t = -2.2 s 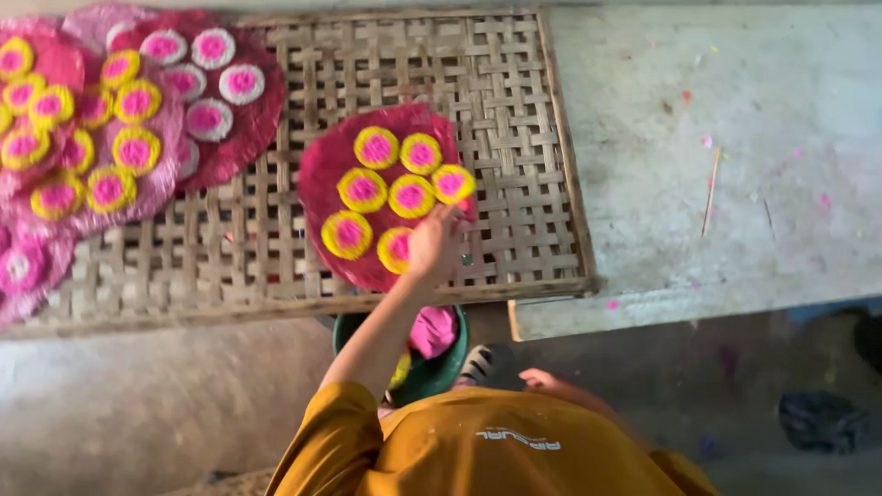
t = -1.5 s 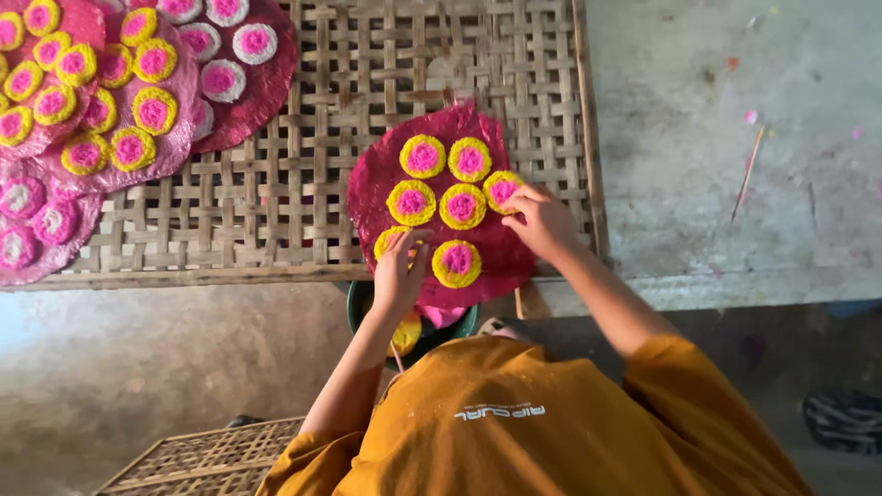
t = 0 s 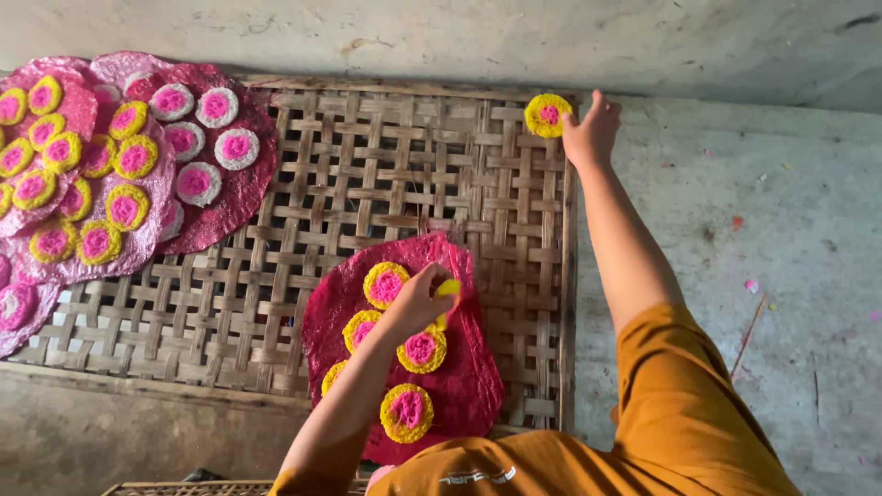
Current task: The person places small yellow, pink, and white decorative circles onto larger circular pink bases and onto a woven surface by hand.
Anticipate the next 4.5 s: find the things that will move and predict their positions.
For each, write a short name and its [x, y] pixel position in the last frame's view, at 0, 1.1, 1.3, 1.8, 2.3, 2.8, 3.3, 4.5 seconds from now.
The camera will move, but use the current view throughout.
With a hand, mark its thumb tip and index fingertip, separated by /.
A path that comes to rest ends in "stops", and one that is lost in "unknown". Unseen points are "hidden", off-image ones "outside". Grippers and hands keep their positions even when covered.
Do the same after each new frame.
yellow disc with pink center: [446, 293] [551, 144] [540, 157] stops
yellow disc with pink center: [386, 285] [386, 285] [418, 272] [453, 281] [436, 275] [520, 200] [529, 200] [536, 222]
yellow disc with pink center: [422, 349] [422, 349] [422, 349] [422, 349] [422, 349] [422, 349] [422, 349] [541, 236]
left hand: [453, 300]/[449, 280] [394, 287]/[382, 278] [403, 273]/[388, 260] [442, 283]/[431, 264] [421, 286]/[415, 266] [434, 343]/[433, 310] [437, 344]/[432, 322] [376, 307]/[354, 282]
right hand: [564, 112]/[589, 89] [563, 145]/[577, 129] [538, 167]/[554, 140] [500, 248]/[494, 244] [466, 286]/[459, 275] [545, 190]/[546, 183] [550, 188]/[559, 173] [546, 221]/[550, 207]

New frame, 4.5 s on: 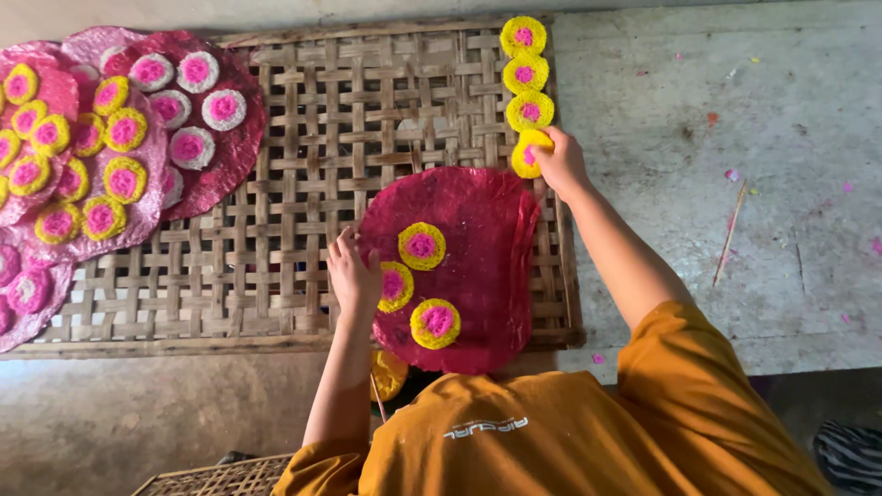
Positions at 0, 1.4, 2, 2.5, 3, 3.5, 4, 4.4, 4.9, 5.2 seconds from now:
dark red round plastic sheet: [446, 266] [405, 226] [420, 224] [441, 206] stops
yellow disc with pink center: [531, 154] [551, 144] stops
yellow disc with pink center: [422, 245] [524, 185] [552, 187] stops
yellow disc with pink center: [391, 285] [391, 285] [412, 268] [538, 232] [547, 226] [554, 224] stops
yellow disc with pink center: [436, 322] [436, 322] [436, 322] [436, 322] [462, 276] [445, 317] [564, 279] stops
left hand: [377, 253]/[352, 230] [341, 267]/[337, 257] [387, 263]/[388, 261] [355, 244]/[318, 232] [450, 269]/[453, 241] [443, 297]/[433, 277] [523, 287]/[516, 258] [507, 293]/[506, 266] [499, 279]/[499, 272] [485, 269]/[485, 259]
right hand: [532, 147]/[534, 134] [531, 178]/[542, 163] [472, 234]/[472, 223] [546, 223]/[544, 211] [557, 221]/[568, 197] [488, 263]/[485, 247] [567, 273]/[571, 257] [571, 256]/[585, 230] [566, 216]/[580, 197] [534, 223]/[540, 212]

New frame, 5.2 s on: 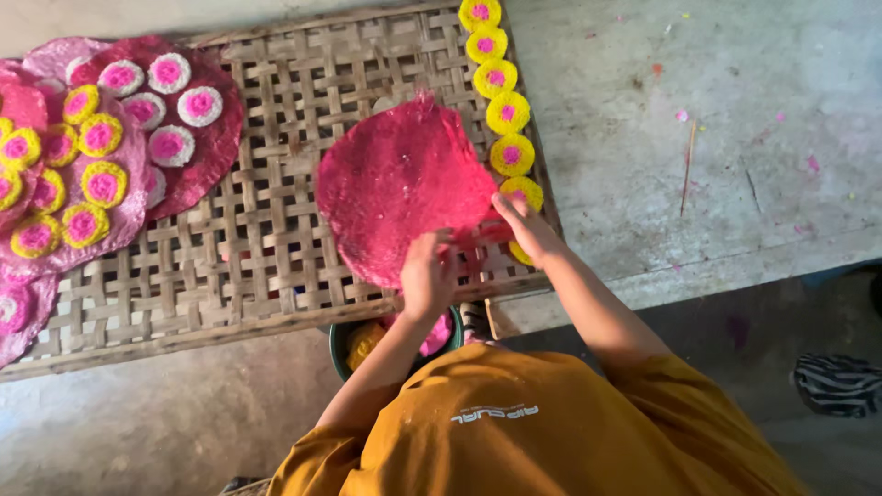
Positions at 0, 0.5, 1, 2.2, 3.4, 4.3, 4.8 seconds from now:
dark red round plastic sheet: [405, 190] [624, 101] [714, 167] stops
green basin of colored dough: [394, 342] [394, 342] [394, 342] [324, 366] [752, 224] [707, 18] [707, 18]
woven bamboo tray: [259, 172] [259, 172] [259, 172] [259, 172] [259, 172] [259, 172] [312, 173]
left hand: [452, 248]/[450, 238] [364, 312]/[353, 293] [320, 324]/[308, 311] [297, 325]/[286, 322] [691, 118]/[689, 140] [560, 125]/[551, 108] [272, 304]/[266, 307]
right hand: [496, 199]/[501, 189] [683, 157]/[708, 134] [606, 236]/[654, 232] [378, 335]/[390, 333] outside/[870, 271] outside [649, 154]/[664, 142]

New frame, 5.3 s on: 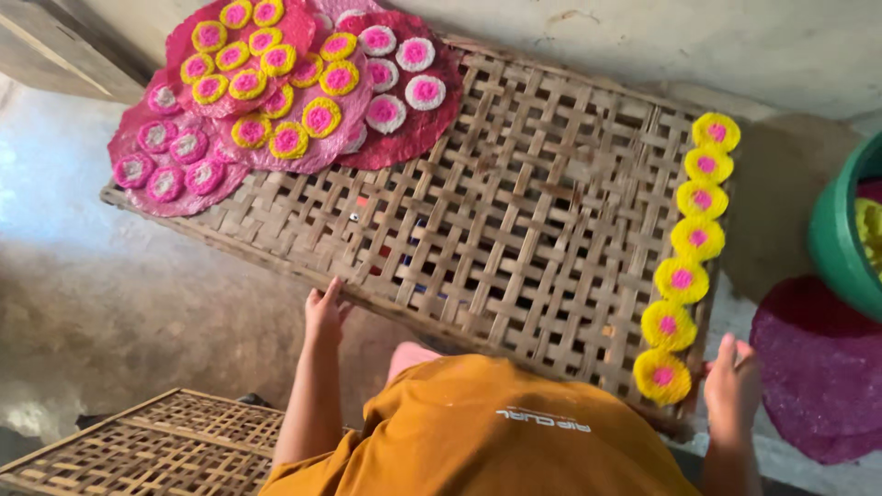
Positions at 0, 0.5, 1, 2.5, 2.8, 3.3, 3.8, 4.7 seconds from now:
light pink round plastic sheet: [306, 107] [305, 98] [371, 114] [578, 163] stops
woven bamboo tray: [427, 207] [460, 87] stops
yellow disc with pink center: [338, 47] [338, 47] [428, 74] [635, 128] [664, 80] [683, 61] [692, 20] [692, 20]
yellow disc with pink center: [305, 70] [305, 70] [383, 108] [575, 171] [575, 171] [575, 171] [605, 148] [681, 66]
yellow disc with pink center: hidden hidden [355, 77] [551, 119] stops
yellow disc with pink center: hidden hidden [334, 99] [543, 109] stops
yellow disc with pink center: [339, 79] [339, 79] [416, 104] [628, 174] stops
yellow disc with pink center: [288, 141] [288, 141] [354, 171] [546, 214] stops
yellow disc with pink center: [276, 101] [276, 101] [354, 123] [559, 159] stops
yellow disc with pink center: [251, 131] [251, 131] [333, 157] [529, 175] stops
left hand: [337, 279]/[331, 279] [372, 132]/[350, 102] [414, 149]/[418, 142] [621, 130]/[625, 116] [635, 86]/[645, 70] [613, 97]/[620, 84] [572, 176]/[580, 159] [552, 129]/[547, 112]
right hand: [727, 334]/[734, 341] [758, 293]/[773, 284] [692, 281]/[701, 269] [639, 136]/[642, 124] [671, 78]/[678, 69] [676, 87]/[688, 67] [617, 166]/[612, 151] [662, 106]/[670, 100]

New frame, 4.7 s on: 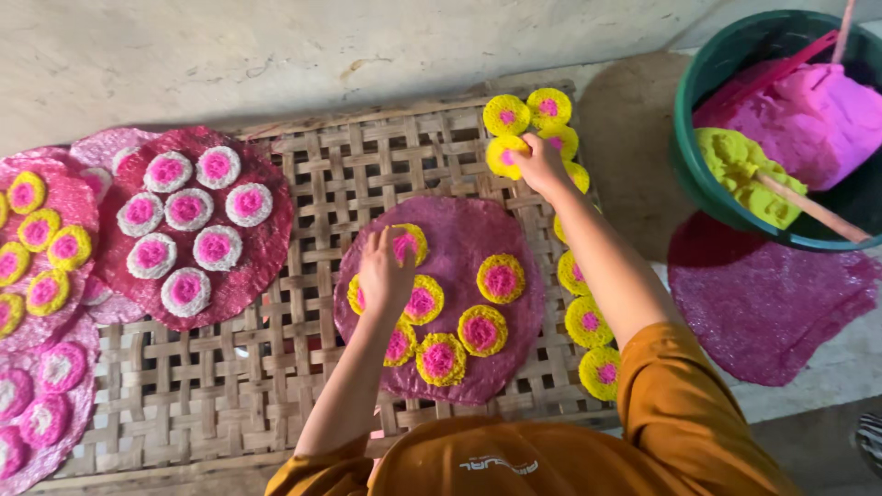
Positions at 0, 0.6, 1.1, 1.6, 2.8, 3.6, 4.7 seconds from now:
light pink round plastic sheet: [440, 298] [440, 298] [440, 298] [432, 295] [344, 271] stops
yellow disc with pink center: [507, 156] [471, 164] stops
yellow disc with pink center: [405, 245] [435, 235] [504, 204] [507, 199] [393, 190] stops
yellow disc with pink center: [360, 293] [360, 293] [360, 293] [363, 296] [505, 216] [480, 203] [480, 203]
yellow disc with pink center: [500, 278] [500, 278] [500, 278] [500, 278] [500, 278] [428, 240] [476, 251]
yellow disc with pink center: [481, 331] [481, 331] [481, 331] [481, 331] [481, 331] [481, 331] [392, 297]
left hand: [413, 247]/[400, 229] [449, 246]/[429, 227] [371, 257]/[359, 232] [351, 274]/[352, 269] [332, 273]/[317, 251] [432, 241]/[422, 222] [395, 290]/[383, 272]
right hand: [515, 153]/[519, 143] [466, 228]/[463, 226] [515, 199]/[517, 184] [476, 217]/[481, 199] [517, 212]/[521, 198] [456, 259]/[460, 245] [479, 258]/[486, 243]

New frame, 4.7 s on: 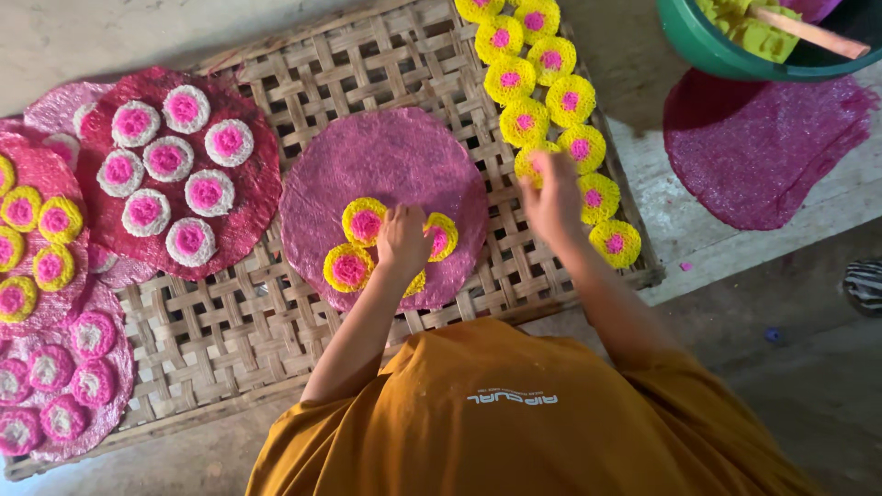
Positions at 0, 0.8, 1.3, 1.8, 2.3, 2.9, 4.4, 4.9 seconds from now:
light pink round plastic sheet: [384, 211] [384, 211] [384, 211] [384, 211] [384, 211] [384, 211] [450, 242] [478, 226]
yellow disc with pink center: [536, 164] [483, 191] [483, 191] [483, 191] [483, 191] [483, 191] [483, 191] hidden
yellow disc with pink center: [437, 237] [500, 231] [499, 235] [499, 235] [499, 235] [499, 235] [499, 235] hidden
yellow disc with pink center: [412, 280] [375, 299] [403, 299] [514, 273] [519, 274] [530, 283] [590, 264] hidden
yellow disc with pink center: [365, 222] [365, 222] [365, 222] [365, 222] [365, 222] [355, 252] [513, 217] [494, 35]
left hand: [433, 232]/[418, 216] [377, 306]/[366, 270] [416, 313]/[397, 296] [426, 291]/[421, 277] [333, 272]/[307, 247] [341, 259]/[322, 240] [381, 263]/[348, 224] [400, 238]/[359, 213]
right hand: [521, 182]/[527, 163] [512, 224]/[516, 205] [444, 298]/[439, 291] [527, 277]/[529, 254] [541, 282]/[550, 260] [535, 285]/[553, 270] [515, 205]/[511, 200] [504, 33]/[508, 18]

